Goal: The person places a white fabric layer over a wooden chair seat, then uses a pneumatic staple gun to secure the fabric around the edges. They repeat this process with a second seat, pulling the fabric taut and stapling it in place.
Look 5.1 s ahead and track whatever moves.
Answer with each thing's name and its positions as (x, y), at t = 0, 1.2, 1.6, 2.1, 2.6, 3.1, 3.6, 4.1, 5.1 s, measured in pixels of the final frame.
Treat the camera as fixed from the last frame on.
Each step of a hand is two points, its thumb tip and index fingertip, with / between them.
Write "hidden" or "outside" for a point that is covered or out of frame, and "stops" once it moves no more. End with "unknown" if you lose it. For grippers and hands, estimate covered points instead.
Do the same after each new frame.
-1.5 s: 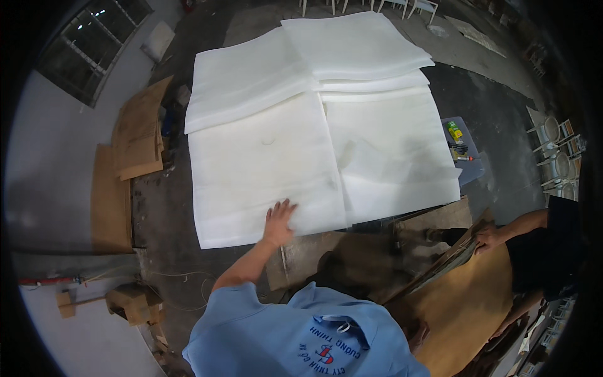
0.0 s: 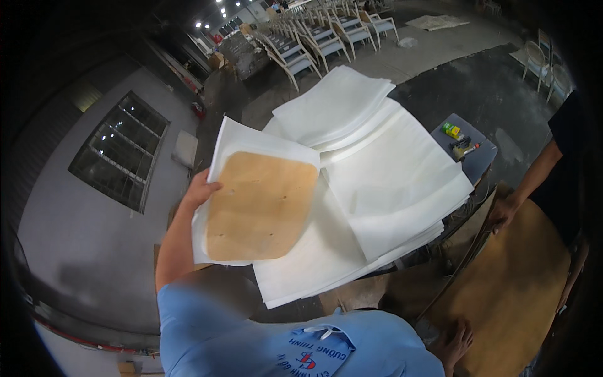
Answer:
wooden chair seat with white padding: (259, 205) (319, 227) (272, 124) (452, 106) (490, 254) (525, 286) (533, 292) (524, 300) (519, 302)
left hand: (225, 181)/(223, 168) (255, 196)/(256, 164) (136, 79)/(137, 59) (325, 205)/(350, 197) (377, 257)/(388, 249) (442, 271)/(447, 255) (464, 278)/(467, 260) (467, 295)/(465, 282) (462, 311)/(462, 280)
right hand: (446, 331)/(464, 316) (395, 292)/(392, 263) (443, 274)/(458, 237) unknown

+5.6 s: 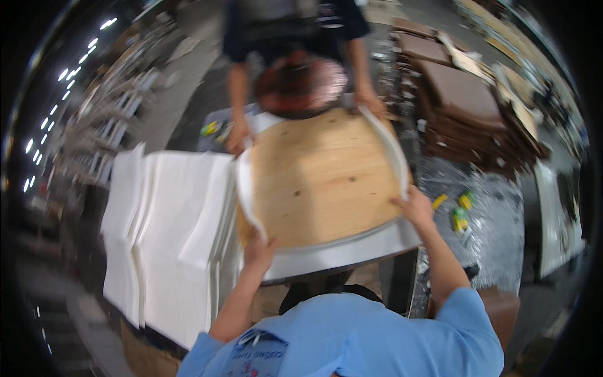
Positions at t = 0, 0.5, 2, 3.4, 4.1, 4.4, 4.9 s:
left hand: (275, 239)/(253, 224) (274, 238)/(258, 230) (271, 265)/(280, 259) (252, 211)/(253, 219) (248, 211)/(248, 216) (246, 210)/(246, 216) (251, 211)/(250, 215)
right hand: (388, 200)/(402, 191) (390, 199)/(403, 196) (379, 252)/(373, 252) (403, 180)/(408, 184) (401, 181)/(404, 186) stops

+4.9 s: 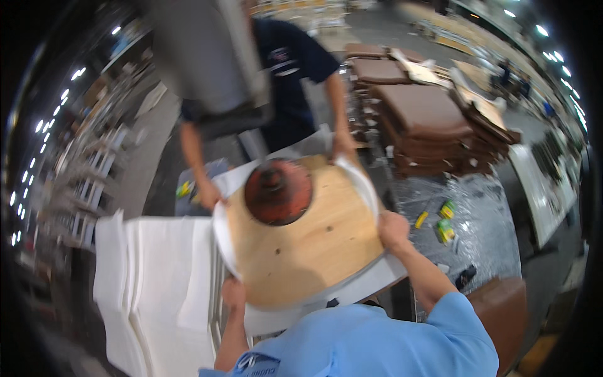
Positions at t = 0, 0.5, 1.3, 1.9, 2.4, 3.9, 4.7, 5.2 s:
pneumatic staple gun: (425, 283) (425, 283) (425, 283) (425, 283) (425, 283) (425, 283) (417, 283) (418, 271)
left hand: (234, 273)/(234, 276) (235, 271)/(238, 279) (233, 268)/(239, 274) (228, 270)/(237, 276) (251, 287)/(246, 286) (257, 282)/(256, 273) (407, 289)/(402, 295) (430, 273)/(428, 275)
right hand: (377, 216)/(380, 221) (380, 214)/(385, 219) (378, 214)/(382, 219) (373, 216)/(380, 221) (315, 259)/(313, 253) (358, 287)/(359, 273) (424, 285)/(432, 284) (434, 268)/(428, 268)

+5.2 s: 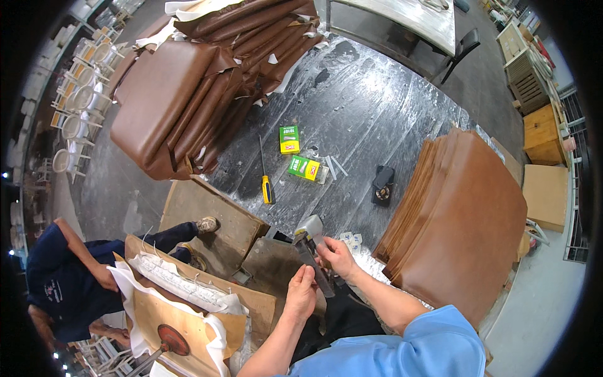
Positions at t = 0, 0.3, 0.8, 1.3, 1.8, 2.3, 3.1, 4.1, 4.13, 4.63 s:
pneumatic staple gun: (312, 245) (313, 256) (324, 272) (321, 249) (313, 232) (314, 238) (335, 236) (295, 307) (305, 300) (292, 299)
strip of staples: (339, 167) (339, 167) (353, 171) hidden hidden hidden hidden hidden hidden hidden
left hand: (309, 269)/(316, 261) (313, 272)/(317, 257) (325, 276)/(320, 260) (337, 265)/(320, 245) (349, 258)/(319, 238) (349, 269)/(317, 250) (335, 295)/(329, 268) (269, 371)/(252, 352) (263, 361)/(245, 349) (229, 310)/(223, 307)
right hand: (317, 247)/(313, 246) (319, 227)/(316, 239) (347, 181)/(352, 182) (335, 260)/(339, 256) (333, 260)/(341, 255) (337, 274)/(342, 265) (334, 230)/(315, 249) (277, 374)/(257, 339) (286, 365)/(269, 332) (269, 342)/(269, 324)

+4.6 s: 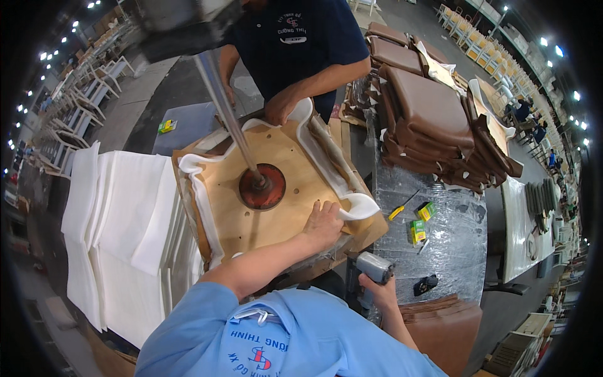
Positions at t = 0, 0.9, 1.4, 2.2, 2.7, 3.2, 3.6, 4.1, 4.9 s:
pneumatic staple gun: (371, 271) (346, 250) (351, 243) (338, 226) (340, 223) (338, 220) (341, 236) (339, 234) (319, 256)
left hand: (341, 229)/(336, 223) (323, 241)/(318, 234) (324, 229)/(320, 224) (322, 232)/(316, 224) (321, 222)/(316, 219) (319, 223)/(316, 216) (295, 234)/(293, 233) (285, 263)/(281, 257) (289, 250)/(285, 249)
right hand: (360, 276)/(365, 267) (340, 257)/(347, 237) (341, 248)/(343, 239) (329, 228)/(336, 227) (330, 225)/(336, 225) (327, 223)/(336, 225) (329, 243)/(331, 225) (326, 240)/(330, 224) (307, 265)/(313, 254)

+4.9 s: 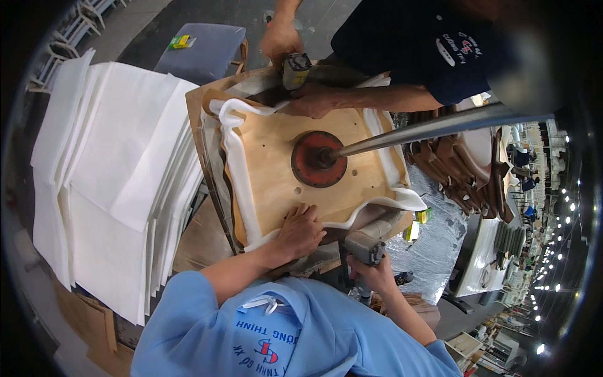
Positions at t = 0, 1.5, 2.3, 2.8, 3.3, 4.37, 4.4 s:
pneumatic staple gun: (361, 252) (391, 237) (382, 216) (381, 222) (377, 222) stops
left hand: (324, 234)/(318, 231) (359, 219)/(350, 210) (358, 212)/(355, 208) (355, 218)/(351, 215) (352, 219)/(347, 217) (348, 222)/(342, 218) (347, 222)/(341, 218)
right hand: (349, 259)/(352, 246) (381, 241)/(386, 220) (372, 221)/(373, 209) (371, 229)/(373, 218) (368, 231)/(370, 218) stops

